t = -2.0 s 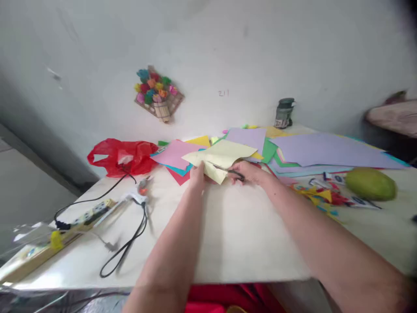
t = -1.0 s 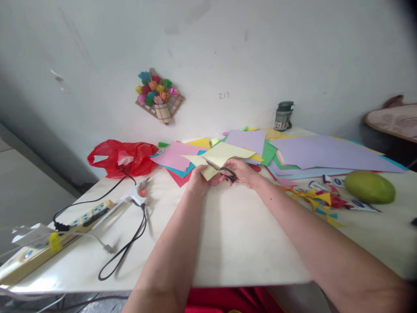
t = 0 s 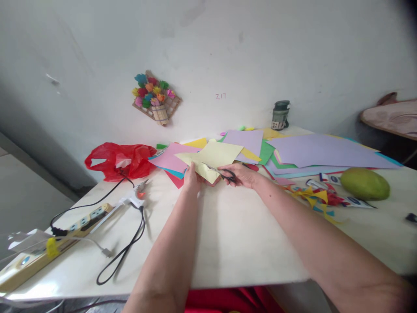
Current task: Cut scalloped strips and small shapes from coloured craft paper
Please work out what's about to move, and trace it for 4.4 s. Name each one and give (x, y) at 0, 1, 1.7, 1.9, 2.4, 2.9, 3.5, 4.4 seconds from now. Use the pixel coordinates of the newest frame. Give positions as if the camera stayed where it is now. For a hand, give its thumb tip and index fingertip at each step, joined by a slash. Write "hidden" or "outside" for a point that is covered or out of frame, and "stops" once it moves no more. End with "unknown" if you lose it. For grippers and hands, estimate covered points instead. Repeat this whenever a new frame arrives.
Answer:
black-handled scissors: (223, 174) (229, 174) (229, 176) (228, 175) (228, 174) (230, 174) stops
right hand: (219, 174)/(218, 175) (223, 174)/(226, 179) (223, 178)/(227, 181) (223, 177)/(228, 181) (223, 177)/(228, 180) (224, 179)/(230, 180) stops

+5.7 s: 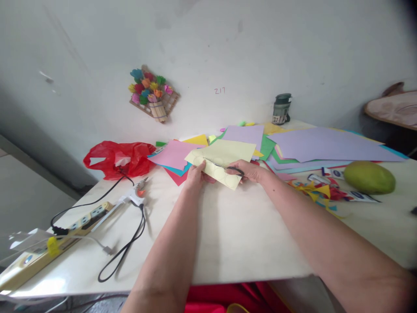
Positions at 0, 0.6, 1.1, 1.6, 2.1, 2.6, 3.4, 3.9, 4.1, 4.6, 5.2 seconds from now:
right hand: (223, 174)/(231, 176) (224, 174)/(233, 175) (233, 175)/(237, 176) (229, 176)/(232, 177) (225, 174)/(233, 176) stops

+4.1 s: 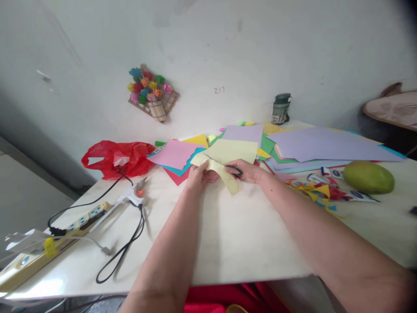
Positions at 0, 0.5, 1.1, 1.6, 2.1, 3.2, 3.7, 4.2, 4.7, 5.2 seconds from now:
left hand: (211, 159)/(212, 165) (210, 160)/(212, 166) (210, 160)/(211, 168) (210, 161)/(212, 168) (208, 158)/(210, 162) (209, 159)/(210, 163) (203, 156)/(212, 164) (204, 157)/(210, 162) (207, 159)/(213, 164) (210, 161)/(211, 164)

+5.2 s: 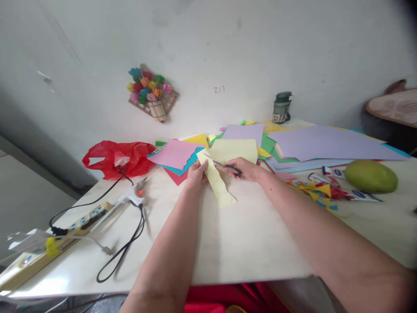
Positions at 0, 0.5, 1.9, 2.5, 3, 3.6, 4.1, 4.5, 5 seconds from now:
black-handled scissors: (227, 167) (227, 167) (227, 168) (228, 170) (230, 170) (233, 161) (227, 158) (231, 154) (231, 158)
pale yellow paper strip: (216, 180) (213, 182) (204, 184) (203, 185) (201, 187) (200, 181) (209, 186) (209, 182) (210, 173)
left hand: (210, 160)/(210, 164) (209, 161)/(209, 163) (211, 164)/(212, 167) (213, 167)/(213, 170) (213, 168)/(212, 171) (206, 156)/(209, 166) (218, 161)/(214, 169) (221, 171)/(216, 169) (215, 166)/(213, 165)
right hand: (222, 169)/(230, 173) (222, 171)/(230, 173) (225, 172)/(227, 174) (224, 175)/(226, 176) (224, 176)/(224, 177) (225, 164)/(230, 165) (217, 166)/(223, 159) (222, 160)/(227, 154) (221, 159)/(228, 158)

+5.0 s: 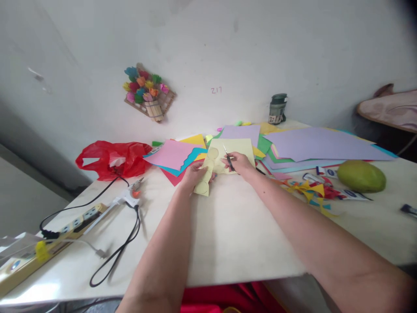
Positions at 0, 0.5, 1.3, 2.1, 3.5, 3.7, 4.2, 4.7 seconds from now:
black-handled scissors: (228, 158) (228, 162) (227, 169) (228, 169) (226, 173) (226, 173) (227, 168) (227, 168)
pale yellow paper strip: (207, 174) (201, 170) (203, 179) (202, 180) (201, 185) (201, 185) (203, 177) (202, 170)
left hand: (212, 166)/(210, 165) (203, 163)/(204, 165) (206, 167)/(210, 170) (207, 168)/(210, 172) (210, 171)/(209, 176) (210, 172)/(209, 176) (206, 166)/(208, 168) (195, 163)/(193, 169)
right hand: (218, 159)/(225, 158) (221, 166)/(227, 170) (222, 176)/(225, 175) (225, 175)/(225, 175) (220, 181)/(226, 180) (219, 181)/(225, 180) (221, 173)/(227, 176) (222, 173)/(227, 177)

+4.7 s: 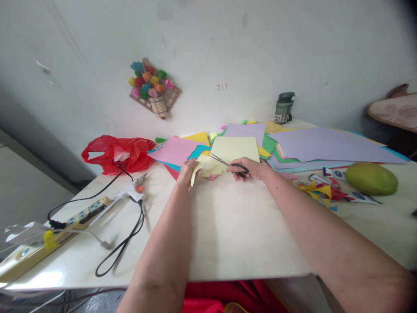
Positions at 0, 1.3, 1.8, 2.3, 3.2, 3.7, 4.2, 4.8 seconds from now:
left hand: (199, 160)/(196, 166) (209, 162)/(207, 165) (211, 164)/(208, 169) (211, 165)/(208, 169) (209, 164)/(204, 167) (212, 165)/(209, 170) (206, 168)/(204, 169) (207, 162)/(203, 166)

